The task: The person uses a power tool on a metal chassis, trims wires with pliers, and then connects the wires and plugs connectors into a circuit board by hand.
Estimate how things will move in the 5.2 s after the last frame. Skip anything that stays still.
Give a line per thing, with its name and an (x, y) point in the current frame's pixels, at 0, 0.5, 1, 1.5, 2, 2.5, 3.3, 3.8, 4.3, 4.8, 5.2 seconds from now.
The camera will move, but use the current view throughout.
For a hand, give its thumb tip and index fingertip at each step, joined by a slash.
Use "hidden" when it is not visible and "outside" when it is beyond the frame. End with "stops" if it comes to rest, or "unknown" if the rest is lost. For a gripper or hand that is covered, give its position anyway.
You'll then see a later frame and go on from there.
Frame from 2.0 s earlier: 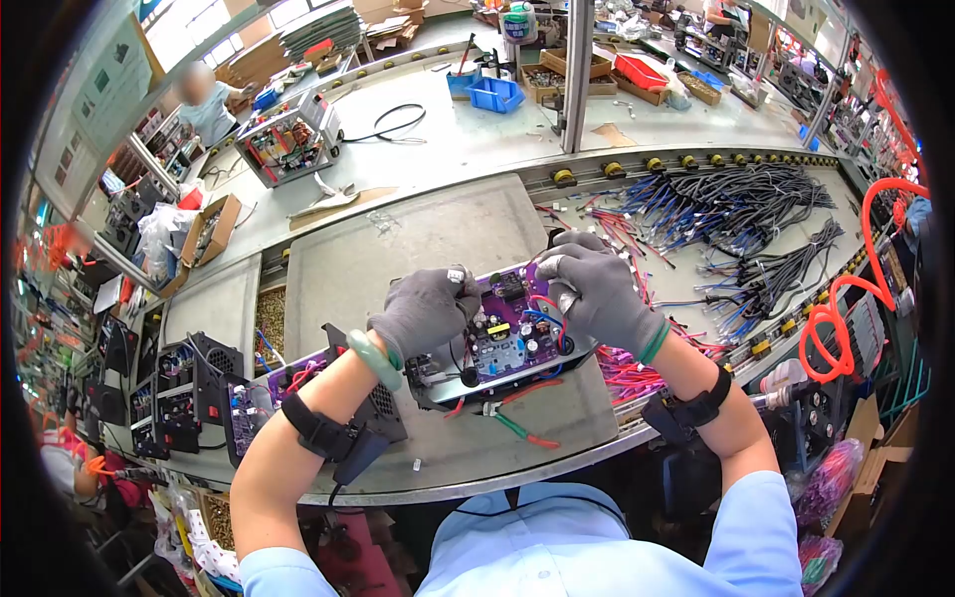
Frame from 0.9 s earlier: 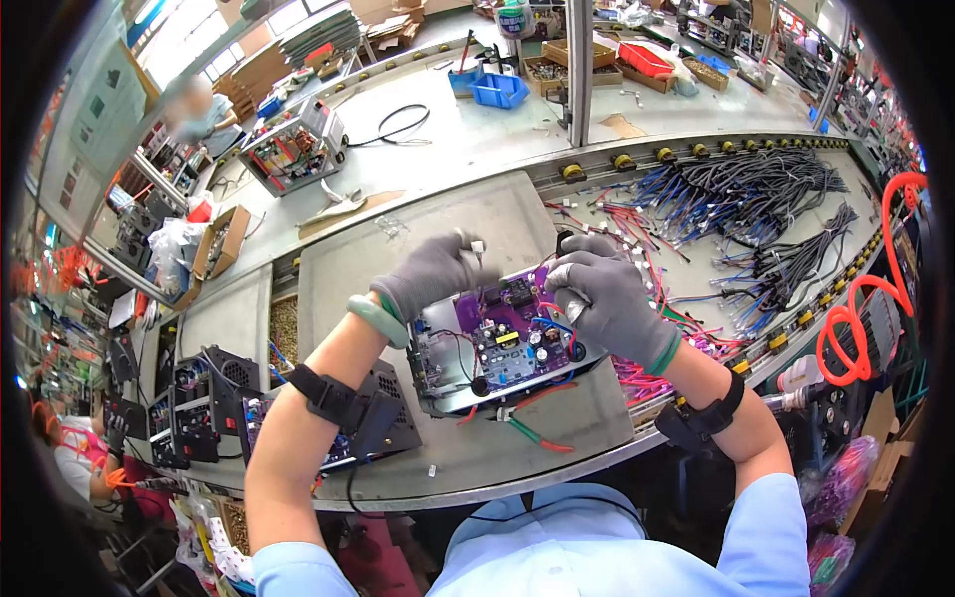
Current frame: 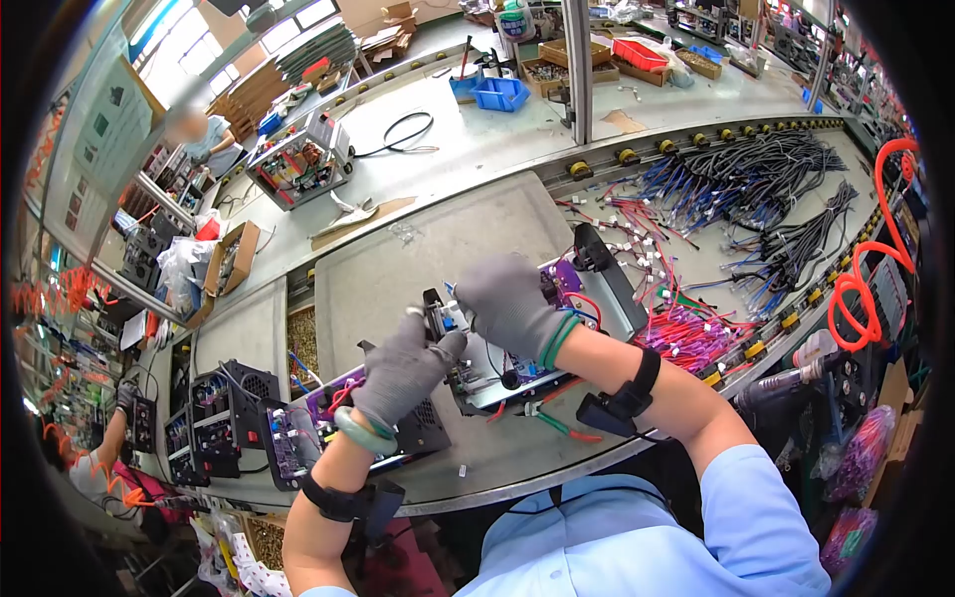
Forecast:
red wire with purple sleeves: hidden hidden hidden hidden (672, 315) (717, 255) (507, 279) (527, 281) (527, 285) (527, 285) (525, 277)
red wire with purple sleeves: hidden hidden hidden hidden (672, 315) (716, 259) (601, 260) (574, 292) (572, 293) (565, 282) (559, 273)
left hand: (454, 336)/(430, 316) (456, 334)/(435, 333) (452, 333)/(431, 331) (452, 332)/(451, 323) (433, 351)/(440, 333) (469, 331)/(462, 289) (526, 320)/(527, 326) (539, 305)/(535, 301) (549, 308)/(542, 309) (540, 314)/(533, 313) (544, 298)/(535, 301)
right hand: (474, 304)/(472, 298) (471, 308)/(466, 303) (468, 309)/(467, 303) (511, 305)/(495, 277) (677, 337)/(675, 327) (704, 276)/(705, 277) (589, 284)/(584, 272) (579, 300)/(569, 294) (573, 304)/(563, 298) (572, 310)/(571, 305) (569, 299)/(570, 292)

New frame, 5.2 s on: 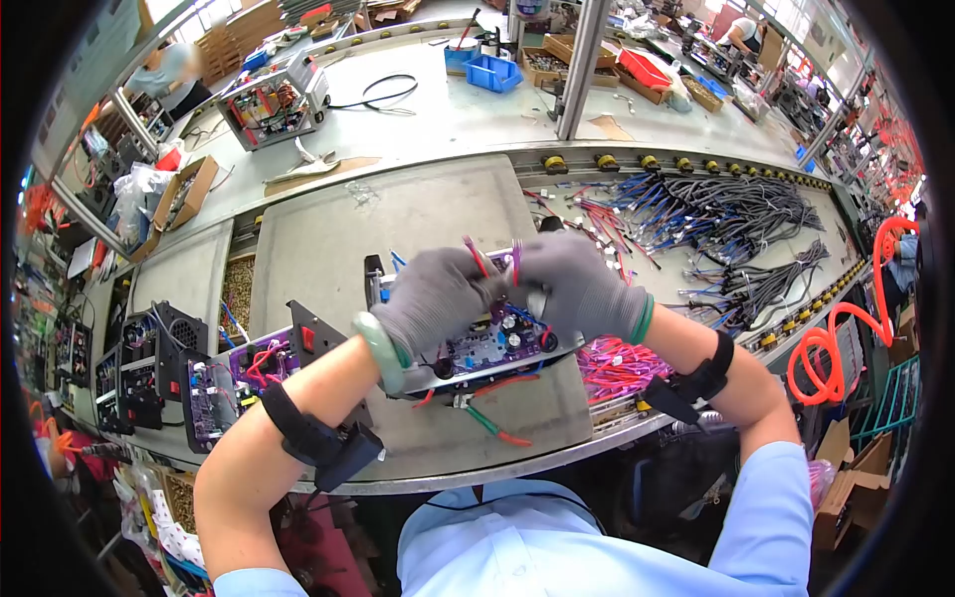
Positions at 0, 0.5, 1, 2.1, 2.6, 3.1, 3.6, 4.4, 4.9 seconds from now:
red wire with purple sleeves: (479, 261) (485, 265) (523, 302) hidden hidden hidden hidden hidden (510, 278)
red wire with purple sleeves: (516, 264) (527, 251) (529, 253) (533, 257) (544, 258) (536, 254) (535, 258) (529, 262) (524, 264)
dark green conveyor pallet: hidden hidden hidden (766, 220) (766, 220) (766, 220) (766, 220) (766, 220) (685, 243)
left hand: (495, 288)/(485, 289) (501, 289)/(491, 290) (498, 301)/(503, 288) (526, 272)/(519, 266) (533, 272)/(526, 266) (540, 262)/(523, 269) (530, 260)/(516, 266) (534, 266)/(523, 262) (221, 314)/(217, 289)
right hand: (522, 294)/(525, 287) (528, 277)/(524, 265) (525, 275)/(531, 264) (566, 262)/(566, 250) (564, 264)/(572, 257) (570, 266)/(577, 247) (574, 270)/(574, 231) (572, 246)/(569, 245) (655, 307)/(662, 268)

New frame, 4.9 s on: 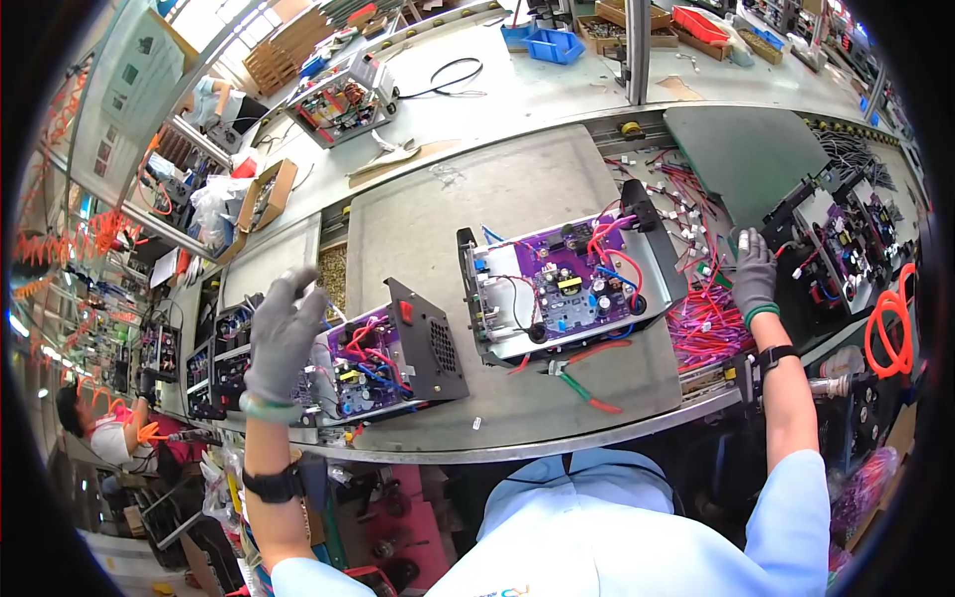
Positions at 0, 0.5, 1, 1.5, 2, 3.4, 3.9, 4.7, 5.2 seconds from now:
black power cable: hidden (746, 271) (763, 275) (786, 254) (550, 417) (545, 355) (559, 350) stops
dark green conveyor pallet: (764, 201) (809, 187) stops
left hand: (318, 295)/(313, 273) (325, 325)/(328, 312) (387, 272)/(394, 265) (292, 373)/(303, 361) (289, 369)/(299, 363) (389, 389)/(390, 366) (403, 379)/(399, 364) (332, 342)/(341, 327) (355, 329)/(362, 326)
right hand: (741, 271)/(746, 230) (784, 258)/(792, 221) (771, 263)/(770, 260) (772, 262)/(781, 255) (473, 437)/(448, 412) (436, 364)/(439, 358) (446, 365)/(445, 364) (416, 356)/(414, 344) (371, 320)/(370, 308)

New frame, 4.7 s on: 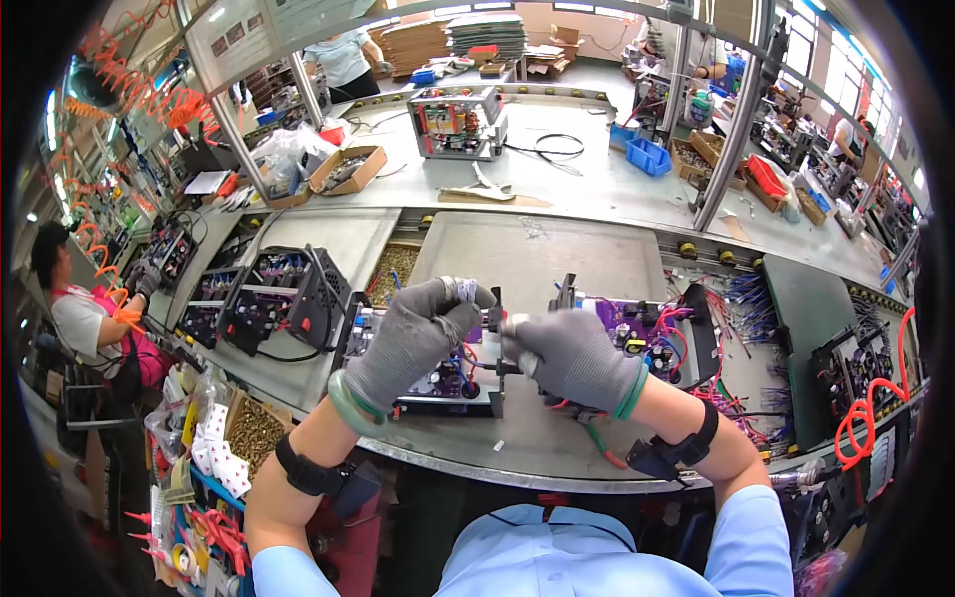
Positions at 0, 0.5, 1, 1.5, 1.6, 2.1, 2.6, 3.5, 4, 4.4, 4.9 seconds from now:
left hand: (475, 309)/(485, 301) (484, 310)/(486, 311) (463, 343)/(456, 339) (465, 339)/(458, 336) (467, 338)/(460, 335) (470, 338)/(468, 333) (484, 322)/(476, 323) (463, 335)/(466, 331) (473, 337)/(464, 330) (503, 322)/(503, 291) (595, 340)/(568, 341)
right hand: (523, 353)/(524, 343) (500, 308)/(502, 299) (492, 342)/(516, 311) (496, 340)/(514, 314) (496, 340)/(515, 313) (499, 341)/(511, 307) (496, 312)/(495, 301) (517, 339)/(520, 321) (500, 349)/(508, 334) (585, 322)/(583, 299) (760, 392)/(763, 395)

